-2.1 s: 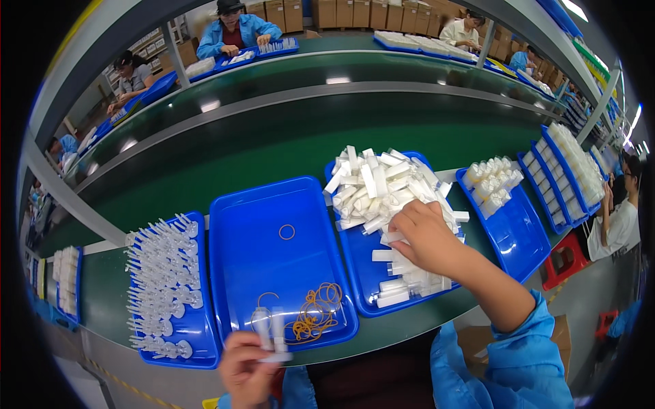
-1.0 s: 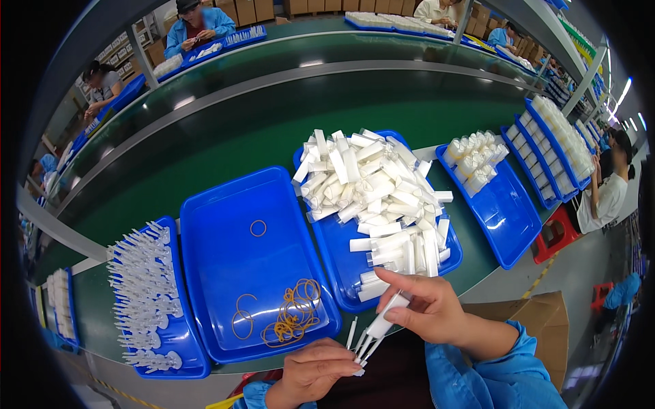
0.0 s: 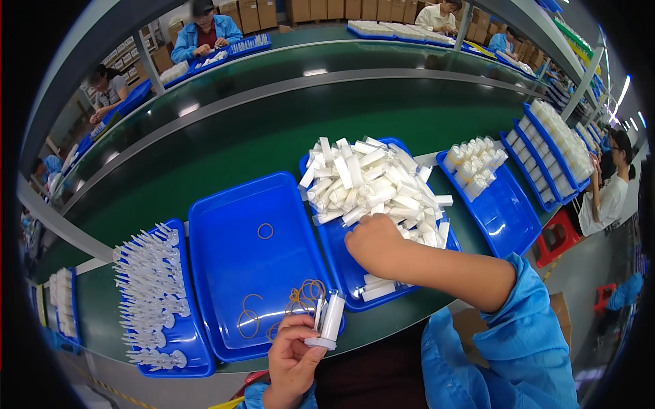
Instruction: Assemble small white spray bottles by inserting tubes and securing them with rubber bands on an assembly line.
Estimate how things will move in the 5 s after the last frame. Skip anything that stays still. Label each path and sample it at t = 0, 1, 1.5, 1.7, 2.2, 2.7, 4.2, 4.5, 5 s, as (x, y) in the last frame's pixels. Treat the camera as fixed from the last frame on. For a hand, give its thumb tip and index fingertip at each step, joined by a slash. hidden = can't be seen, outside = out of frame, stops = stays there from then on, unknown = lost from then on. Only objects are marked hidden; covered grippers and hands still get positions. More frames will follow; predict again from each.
white pronged plastic base: (321, 331) (353, 338) (370, 358) (363, 368) (332, 339) (352, 342) (358, 362) (350, 362) (340, 354)
white wick in clear sleeve: (334, 317) (368, 334) (386, 365) (374, 354) (345, 324) (365, 334) (378, 356) (369, 353) (351, 334)
white wick in clear sleeve: hidden (381, 294) (394, 339) (381, 354) (341, 323) (360, 333) hidden hidden (346, 334)
white wick in clear sleeve: hidden hidden hidden hidden hidden (360, 286) (373, 348) (365, 342) (334, 327)
white wick in clear sleeve: hidden hidden hidden hidden hidden hidden (374, 245) (374, 245) (360, 251)
left hand: (326, 349)/(314, 335) (354, 360)/(356, 354) (363, 381)/(371, 381) (362, 377)/(356, 367) (344, 351)/(334, 344) (363, 368)/(361, 359) (367, 375)/(350, 360) (356, 373)/(342, 364) (350, 368)/(338, 358)
right hand: (364, 250)/(359, 243) (379, 293)/(357, 276) (389, 351)/(385, 336) (375, 366)/(371, 351) (385, 245)/(374, 238) (358, 298)/(339, 245) (372, 352)/(367, 335) (364, 347)/(357, 320) (367, 246)/(363, 240)

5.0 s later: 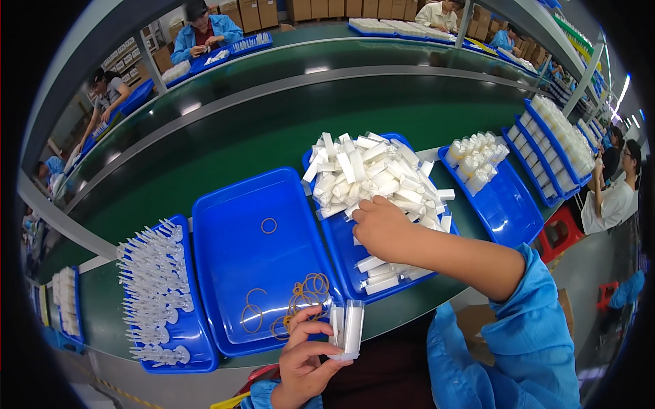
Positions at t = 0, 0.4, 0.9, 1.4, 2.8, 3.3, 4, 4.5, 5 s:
white pronged plastic base: (343, 348) (345, 346) (355, 350) (363, 358) (305, 362) (277, 344) (331, 347) (325, 348) (346, 332)
white wick in clear sleeve: (354, 327) (355, 327) (370, 331) (380, 341) (309, 364) (280, 345) (343, 347) (342, 353) (366, 338)
white wick in clear sleeve: (349, 327) (350, 327) (363, 332) (372, 344) (299, 363) (269, 343) (337, 340) (339, 348) (365, 334)
white wick in clear sleeve: (337, 321) (336, 321) (348, 323) (358, 336) (294, 353) (265, 334) (342, 333) (342, 339) (366, 328)
white wick in clear sleeve: (362, 244) (351, 249) (361, 288) (371, 307) (304, 350) (274, 331) (350, 337) (350, 344) (374, 331)
orange rubber band: hidden hidden hidden hidden hidden (306, 303) (342, 368) (347, 335) (358, 334)
left hand: (353, 362)/(341, 352) (355, 361)/(347, 350) (365, 363)/(361, 353) (370, 370)/(369, 360) (335, 378)/(326, 357) (311, 346)/(294, 331) (356, 348)/(288, 292) (356, 341)/(290, 318) (344, 363)/(325, 333)
right hand: (369, 240)/(365, 234) (357, 257)/(350, 247) (359, 276)/(337, 260) (373, 307)/(343, 284) (323, 280)/(316, 268) (327, 304)/(319, 294) (381, 407)/(342, 392) (367, 357)/(334, 315) (375, 345)/(372, 321)

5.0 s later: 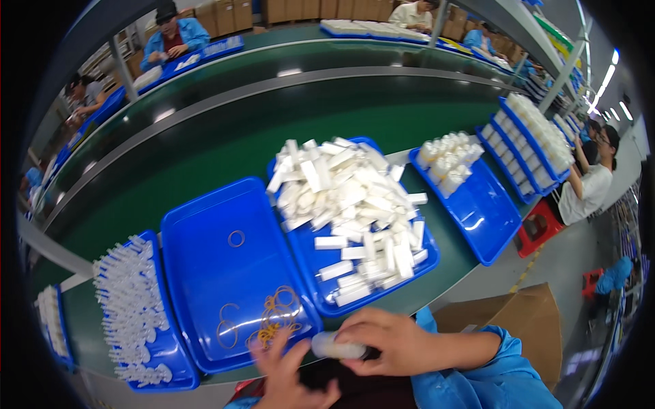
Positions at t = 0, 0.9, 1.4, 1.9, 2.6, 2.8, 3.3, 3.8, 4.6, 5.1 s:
white pronged plastic base: hidden hidden (152, 374) (266, 351) (333, 347) (334, 347) (339, 355) (330, 360) (316, 343) (323, 343)
white wick in clear sleeve: (343, 350) (474, 164) hidden hidden hidden hidden hidden hidden hidden hidden
white wick in clear sleeve: (341, 346) (471, 162) hidden hidden hidden hidden hidden hidden hidden hidden
white wick in clear sleeve: (342, 339) (473, 159) hidden hidden hidden hidden hidden hidden hidden hidden
white wick in clear sleeve: (349, 344) (477, 161) hidden hidden hidden hidden hidden hidden hidden hidden
white wick in clear sleeve: (331, 242) (331, 242) (331, 242) (338, 265) (351, 300) (353, 302) (363, 326) (345, 352) (330, 334) (342, 338)
white wick in clear sleeve: (336, 270) (336, 270) (336, 270) (336, 270) (336, 270) (336, 270) (336, 270) (336, 270) (317, 276) (334, 299)
left hand: (323, 374)/(300, 346) (163, 367)/(148, 363) (154, 374)/(145, 367) (275, 370)/(257, 360) (331, 366)/(329, 364) (331, 368)/(328, 360) (338, 378)/(341, 374) (333, 372)/(327, 359) (330, 366)/(329, 357) (334, 365)/(335, 359)
right hand: (353, 356)/(347, 333) (465, 164)/(476, 160) (428, 181)/(431, 167) (333, 249)/(329, 242) (348, 289)/(328, 275) (350, 289)/(332, 281) (359, 325)/(359, 316) (343, 357)/(338, 345) (317, 277)/(298, 243) (333, 288)/(307, 272)

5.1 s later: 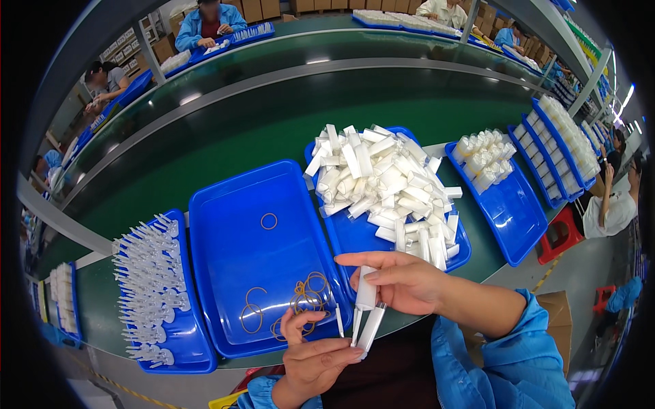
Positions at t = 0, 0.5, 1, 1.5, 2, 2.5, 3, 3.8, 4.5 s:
white pronged plastic base: (351, 333) (362, 341) (359, 355) (351, 342) (360, 339) (366, 350) (371, 368) (335, 343) (349, 346)
white wick in clear sleeve: (370, 329) (379, 337) (379, 350) (369, 332) (377, 335) (384, 346) (389, 356) (347, 322) (365, 331)
white wick in clear sleeve: (366, 288) (380, 306) (376, 343) (362, 330) (371, 335) hidden hidden (342, 322) (359, 331)
white wick in clear sleeve: (387, 234) (387, 234) (387, 234) (386, 233) (377, 289) (389, 316) (386, 345) (328, 319) (336, 327)
white wick in clear sleeve: hidden hidden hidden hidden (388, 235) (388, 235) (388, 235) (366, 241) (357, 288)
left hand: (359, 357)/(362, 351) (365, 363)/(371, 359) (366, 376)/(352, 358) (357, 363)/(354, 356) (365, 365)/(369, 355) (365, 369)/(372, 364) (372, 374)/(369, 368) (351, 355)/(335, 349) (364, 365)/(358, 356)
right hand: (367, 278)/(339, 260) (382, 305)/(359, 278) (378, 344)/(357, 316) (406, 243)/(387, 233) (367, 279)/(352, 262) (388, 306)/(386, 301) (387, 339)/(384, 334) (373, 250)/(369, 227) (357, 275)/(339, 260)

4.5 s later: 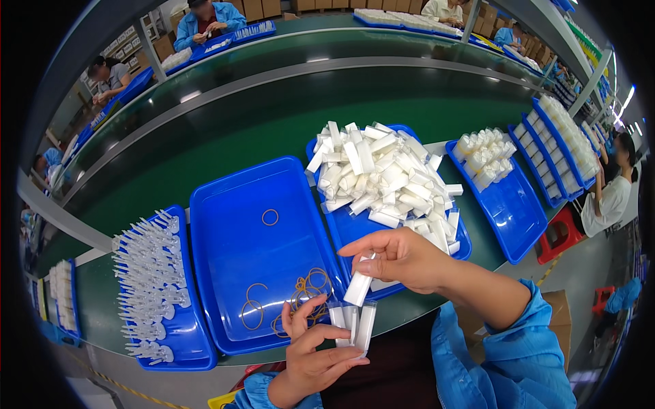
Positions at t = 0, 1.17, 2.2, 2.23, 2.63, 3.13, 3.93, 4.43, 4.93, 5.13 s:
white pronged plastic base: (351, 343) (359, 369) (264, 350) (264, 348) (297, 369) (308, 344) (469, 208) hidden hidden hidden
white wick in clear sleeve: (366, 327) (368, 352) (268, 350) (268, 348) (296, 368) (311, 344) (486, 217) (511, 167) hidden hidden
white wick in clear sleeve: (361, 327) (357, 354) (257, 349) (257, 348) (284, 365) (298, 339) (485, 212) (509, 164) hidden hidden
white wick in clear sleeve: (339, 322) (345, 347) (252, 340) (251, 339) (282, 356) (299, 329) (490, 205) (512, 161) hidden hidden
white wick in clear sleeve: (360, 282) (361, 342) (261, 337) (260, 335) (293, 358) (310, 332) (497, 210) (515, 164) hidden hidden
orange rubber band: hidden hidden (291, 301) (293, 303) (340, 325) (340, 364) (484, 212) hidden hidden hidden
left hand: (366, 361)/(360, 353) (371, 365)/(322, 357) (303, 347)/(281, 337) (302, 343)/(279, 333) (328, 385)/(316, 356) (341, 350)/(274, 282) (270, 346)/(252, 325) (180, 318)/(175, 304) (173, 311)/(169, 300) (168, 316)/(164, 308)
right hand: (360, 270)/(341, 255) (357, 343)/(338, 328) (296, 294)/(296, 290) (298, 295)/(298, 291) (363, 301)/(345, 316) (403, 401)/(357, 395) (493, 229)/(503, 209) (509, 161)/(518, 157) (475, 163)/(476, 156) (420, 229)/(413, 224)

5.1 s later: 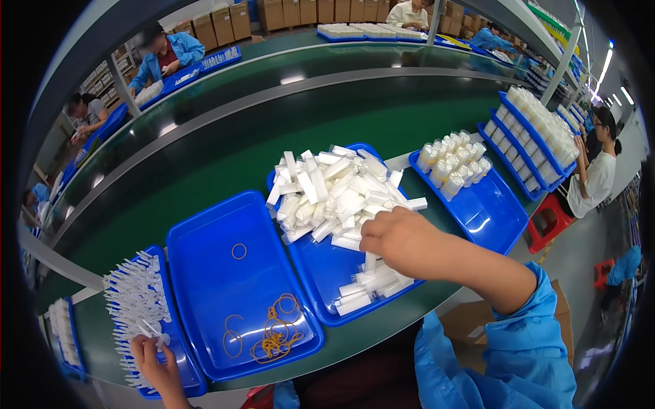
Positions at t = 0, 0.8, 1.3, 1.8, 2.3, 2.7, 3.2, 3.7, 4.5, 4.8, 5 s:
white pronged plastic base: (157, 336) (294, 349) (320, 353) (327, 357) (337, 367) (341, 363) (317, 356) (327, 351) (331, 349) (330, 347) (336, 351)
white wick in clear sleeve: (347, 243) (340, 310) (336, 306) (350, 316) (359, 339) (354, 351) (333, 344) (342, 347) (348, 344) (344, 344) (351, 354)
white wick in clear sleeve: hidden hidden hidden hidden hidden hidden (363, 255) (342, 284) (345, 300) (345, 309) (353, 319)
left hand: (160, 348)/(155, 341) (308, 372)/(293, 358) (326, 373)/(322, 371) (330, 375)/(330, 368) (339, 376)/(334, 370) (342, 378)/(334, 369) (327, 375)/(316, 364) (339, 375)/(340, 369) (340, 371)/(345, 365) (338, 368)/(342, 362) (337, 374)/(348, 369)
right hand: (383, 250)/(376, 245) (339, 308)/(330, 295) (337, 295)/(320, 273) (348, 313)/(329, 284) (363, 337)/(345, 308) (369, 339)/(365, 301) (372, 265)/(364, 248) (335, 290)/(322, 283) (341, 289)/(325, 263) (346, 305)/(330, 272) (352, 314)/(337, 279)

